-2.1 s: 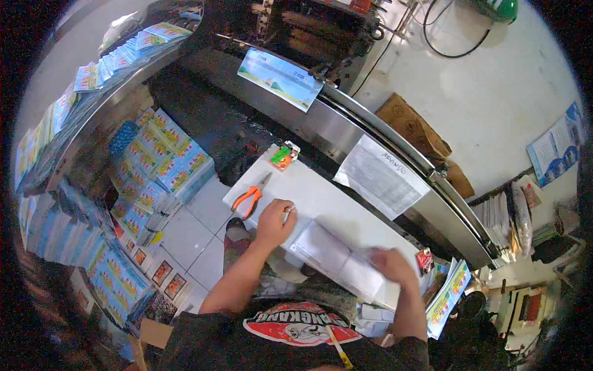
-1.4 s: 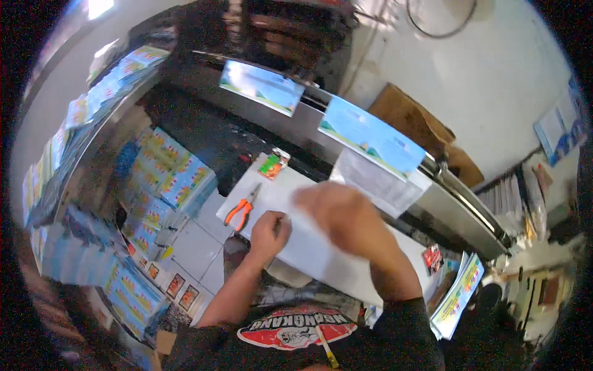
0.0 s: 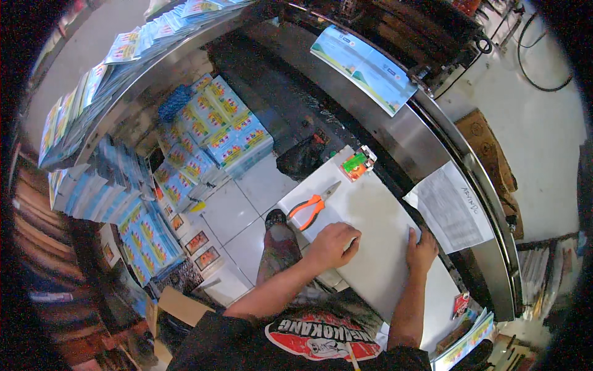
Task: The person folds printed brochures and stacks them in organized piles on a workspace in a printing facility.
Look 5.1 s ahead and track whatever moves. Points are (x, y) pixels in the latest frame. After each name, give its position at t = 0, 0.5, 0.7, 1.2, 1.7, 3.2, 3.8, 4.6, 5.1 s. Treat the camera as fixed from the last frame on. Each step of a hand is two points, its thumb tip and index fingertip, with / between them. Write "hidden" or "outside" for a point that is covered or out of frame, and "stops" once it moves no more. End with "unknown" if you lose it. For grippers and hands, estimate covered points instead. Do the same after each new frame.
blue folded brochure: (363, 70) (363, 70) (363, 70) (358, 72) (347, 48) outside outside (216, 4) (196, 6)
blue folded brochure: hidden hidden hidden hidden hidden hidden (111, 35) (113, 66) (87, 54)
left hand: (355, 242)/(357, 235) (358, 243)/(359, 230) (363, 203)/(361, 188) (328, 69)/(333, 75) (308, 60)/(310, 68) unknown
right hand: (412, 230)/(423, 231) (412, 226)/(421, 225) (402, 214)/(415, 208) (374, 213)/(389, 209) (376, 216)/(392, 210) (234, 1)/outside (216, 11)/(227, 4) (233, 20)/(250, 7) (214, 26)/(232, 13)

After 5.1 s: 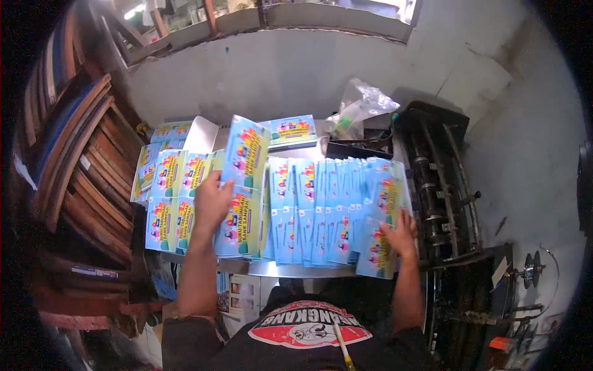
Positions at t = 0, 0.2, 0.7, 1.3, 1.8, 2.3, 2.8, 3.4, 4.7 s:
blue folded brochure: (383, 223) (364, 224) (398, 227) (380, 220) (361, 221) (361, 221) (361, 221) hidden hidden
blue folded brochure: (243, 188) (302, 178) (396, 198) (372, 171) (381, 228) (385, 225) (386, 225) hidden hidden
large stack of blue brochures: (320, 211) (320, 211) (320, 211) (320, 211) (320, 211) (342, 217) (341, 219) (385, 213) (396, 231)
left hand: (231, 180)/(225, 177) (280, 170)/(278, 167) (373, 185)/(364, 187) (338, 148)/(330, 161) (382, 236)/(367, 221) (302, 206)/(273, 192) (293, 194)/(275, 193) (364, 201)/(353, 204) (351, 258)/(357, 230)
right hand: (379, 226)/(401, 208) (361, 226)/(385, 205) (404, 203)/(391, 201) (375, 219)/(391, 203) (390, 214)/(393, 205) (389, 217)/(397, 204) (391, 215)/(399, 203) (396, 212)/(400, 205) (426, 210)/(408, 204)

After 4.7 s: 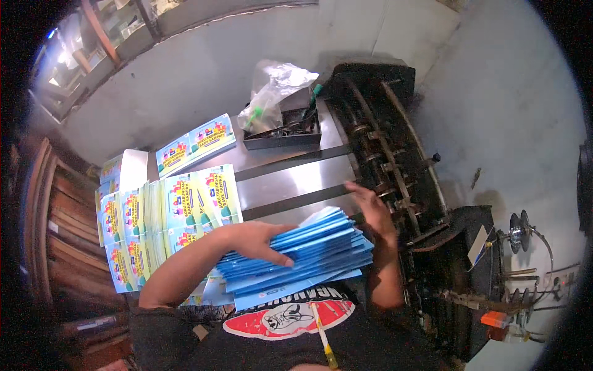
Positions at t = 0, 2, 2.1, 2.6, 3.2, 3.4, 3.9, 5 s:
large stack of blue brochures: (301, 255) (231, 245) (231, 245) (223, 254) (268, 239) (275, 234) (285, 238) (259, 246)
left hand: (288, 266)/(295, 230) (216, 212)/(235, 217) (218, 212)/(236, 218) (205, 217)/(215, 212) (206, 237)/(225, 223) (194, 232)/(216, 215) (201, 258)/(217, 236) (224, 236)/(236, 227)
right hand: (371, 194)/(351, 188) (289, 286)/(276, 263) (290, 282)/(282, 261) (285, 216)/(286, 205) (367, 221)/(345, 205) (371, 215)/(347, 207) (377, 244)/(349, 236) (367, 192)/(343, 182)

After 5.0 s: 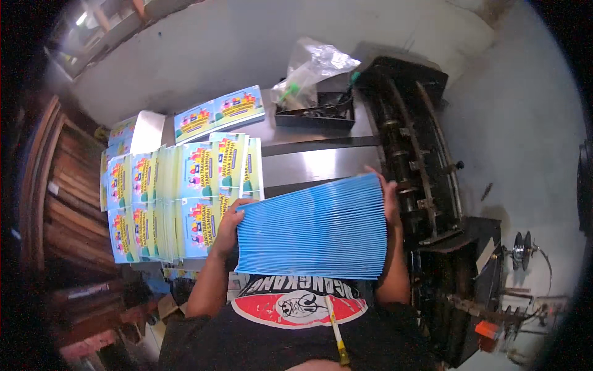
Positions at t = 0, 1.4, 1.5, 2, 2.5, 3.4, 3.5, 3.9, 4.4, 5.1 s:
large stack of blue brochures: (313, 230) (308, 248) (307, 248) (314, 221) (317, 223) (319, 239) (319, 238) (319, 238) (316, 243) (309, 240)
left hand: (244, 212)/(256, 203) (227, 293)/(230, 219) (236, 292)/(230, 223) (261, 254)/(254, 230) (270, 243)/(251, 203) (274, 259)/(253, 207) (275, 259)/(253, 206) (276, 259)/(252, 206) (275, 265)/(259, 215) (275, 262)/(256, 210)
right hand: (395, 187)/(371, 172) (366, 293)/(375, 227) (366, 289)/(374, 227) (372, 242)/(368, 225) (376, 232)/(376, 216) (378, 232)/(378, 214) (377, 232)/(378, 213) (377, 234)/(378, 214) (386, 244)/(380, 218) (293, 217)/(289, 202)

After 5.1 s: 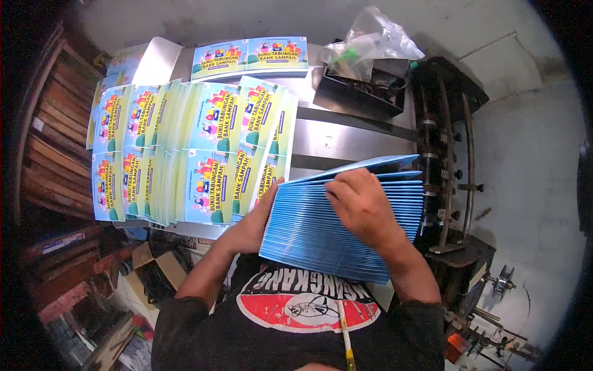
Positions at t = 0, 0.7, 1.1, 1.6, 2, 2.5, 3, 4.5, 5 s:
small bundle of brochures: (357, 170) (359, 169) (355, 169) (354, 165) (354, 163) (353, 164) (358, 167) (351, 124) (351, 124)
left hand: (289, 240)/(279, 178) (289, 236)/(283, 179) (290, 239)/(286, 179) (288, 237)/(280, 180) (288, 236)/(279, 179) (285, 228)/(276, 178) (289, 230)/(286, 183) (282, 229)/(277, 186) (258, 225)/(255, 203)
right hand: (329, 199)/(329, 181) (321, 201)/(320, 197) (318, 203)/(324, 201) (322, 196)/(309, 185) (319, 199)/(313, 190) (342, 204)/(342, 191) (374, 198)/(373, 186) (408, 179)/(402, 191) (419, 235)/(403, 204)

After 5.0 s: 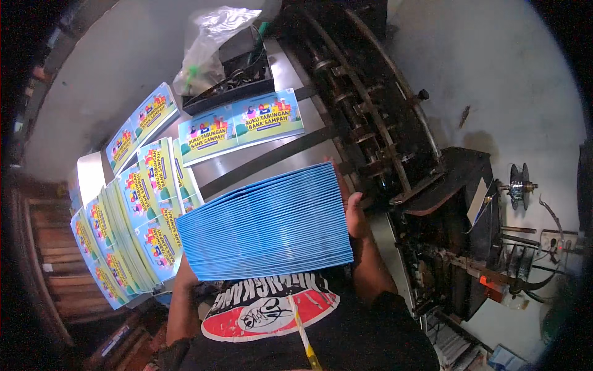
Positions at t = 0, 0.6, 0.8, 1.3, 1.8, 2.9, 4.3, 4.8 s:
large stack of blue brochures: (271, 225) (265, 229) (260, 214) (258, 212) (259, 213) (270, 226) (257, 199) (257, 198)
small bundle of brochures: hidden hidden hidden hidden hidden (252, 170) (246, 140) (246, 140)
left hand: (216, 258)/(208, 239) (211, 259)/(205, 245) (210, 256)/(204, 243) (207, 252)/(201, 241) (208, 254)/(203, 243) (220, 256)/(207, 238) (214, 248)/(203, 230) (210, 238)/(198, 222)
right hand: (359, 197)/(332, 169) (362, 215)/(332, 175) (357, 189)/(326, 161) (340, 181)/(317, 158) (332, 181)/(319, 155) (319, 164)/(321, 157) (341, 167)/(313, 147) (342, 187)/(321, 157)

